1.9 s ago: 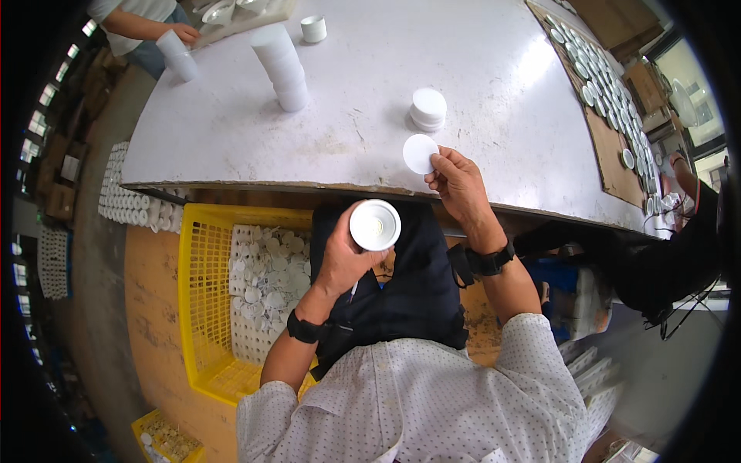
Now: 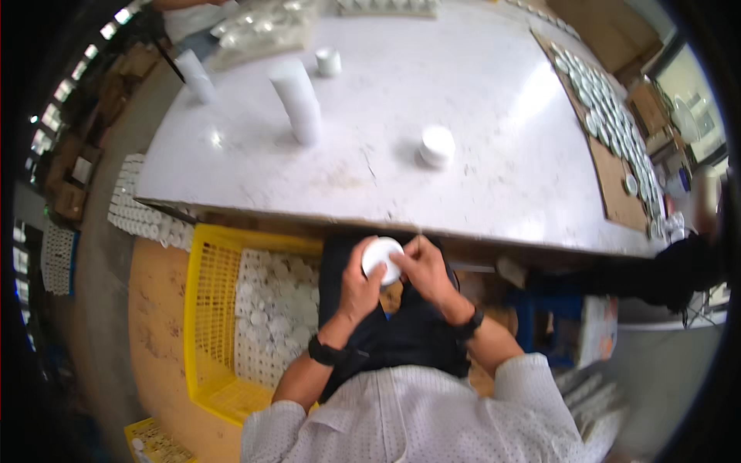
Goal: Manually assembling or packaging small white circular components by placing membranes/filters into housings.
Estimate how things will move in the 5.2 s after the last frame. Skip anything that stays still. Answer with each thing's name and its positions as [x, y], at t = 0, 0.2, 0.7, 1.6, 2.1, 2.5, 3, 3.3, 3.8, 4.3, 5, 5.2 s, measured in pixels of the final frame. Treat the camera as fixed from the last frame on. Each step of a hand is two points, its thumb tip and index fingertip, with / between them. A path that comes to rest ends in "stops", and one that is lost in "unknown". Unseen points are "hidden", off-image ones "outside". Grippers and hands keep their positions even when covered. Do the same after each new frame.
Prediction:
white round housing: [382, 262] [384, 265] [285, 280] [285, 324] hidden hidden hidden hidden hidden hidden hidden hidden
thin white disc: [383, 259] [385, 263] [285, 279] [285, 323] hidden hidden hidden hidden hidden hidden hidden hidden
tall stack of white discs: [299, 103] [299, 103] [299, 103] [299, 103] [299, 103] [299, 103] [308, 100] [308, 103] [309, 118] [309, 122] [311, 116] [312, 115]
left hand: [382, 265]/[373, 240] [386, 268]/[376, 246] [286, 281]/[279, 273] [289, 321]/[284, 322] [276, 266]/[279, 262] [277, 202]/[276, 194] [334, 137]/[301, 113] [333, 139]/[304, 116] [336, 158]/[306, 131] [331, 133]/[285, 102] [336, 135]/[299, 108] [335, 137]/[291, 106]
right hand: [393, 254]/[405, 257] [393, 256]/[405, 259] [423, 239]/[425, 236] [466, 210]/[477, 196] [458, 181]/[482, 152] [454, 202]/[458, 191] [446, 207]/[448, 199] stops

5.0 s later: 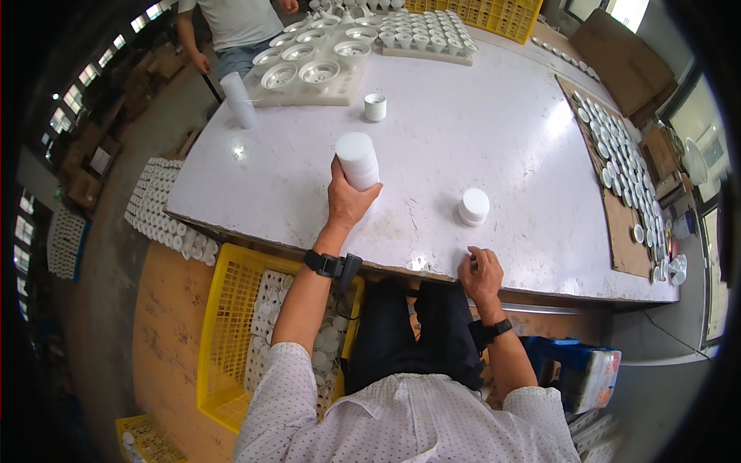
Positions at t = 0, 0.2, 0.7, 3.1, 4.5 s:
left hand: [379, 183]/[345, 153] [378, 185]/[338, 149] [175, 445]/[152, 375] unknown
right hand: [469, 257]/[471, 250] [469, 256]/[471, 249] [504, 248]/[508, 240] [666, 308]/[669, 293] [463, 254]/[460, 236]

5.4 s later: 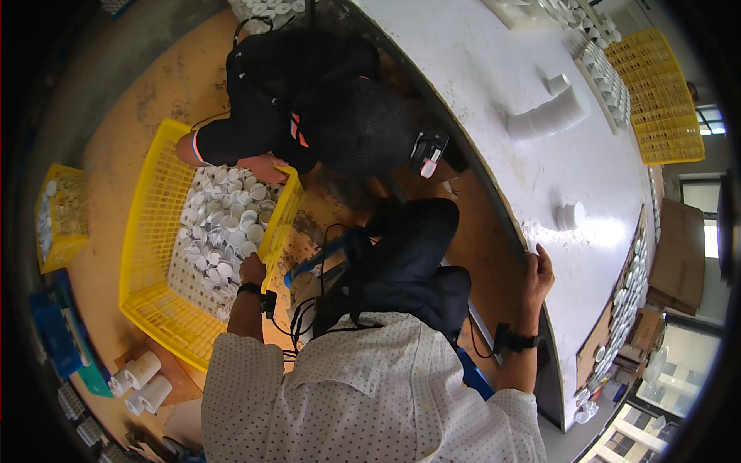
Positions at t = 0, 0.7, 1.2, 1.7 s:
large yellow plastic crate of white parts: [208, 243] [206, 237] [234, 241] [234, 241]
left hand: [261, 265]/[256, 261] [248, 283]/[240, 277] [311, 252]/[309, 244] [410, 255]/[412, 247]
right hand: [533, 256]/[536, 247] [557, 268]/[564, 259] [609, 228]/[620, 217] [586, 244]/[586, 236]

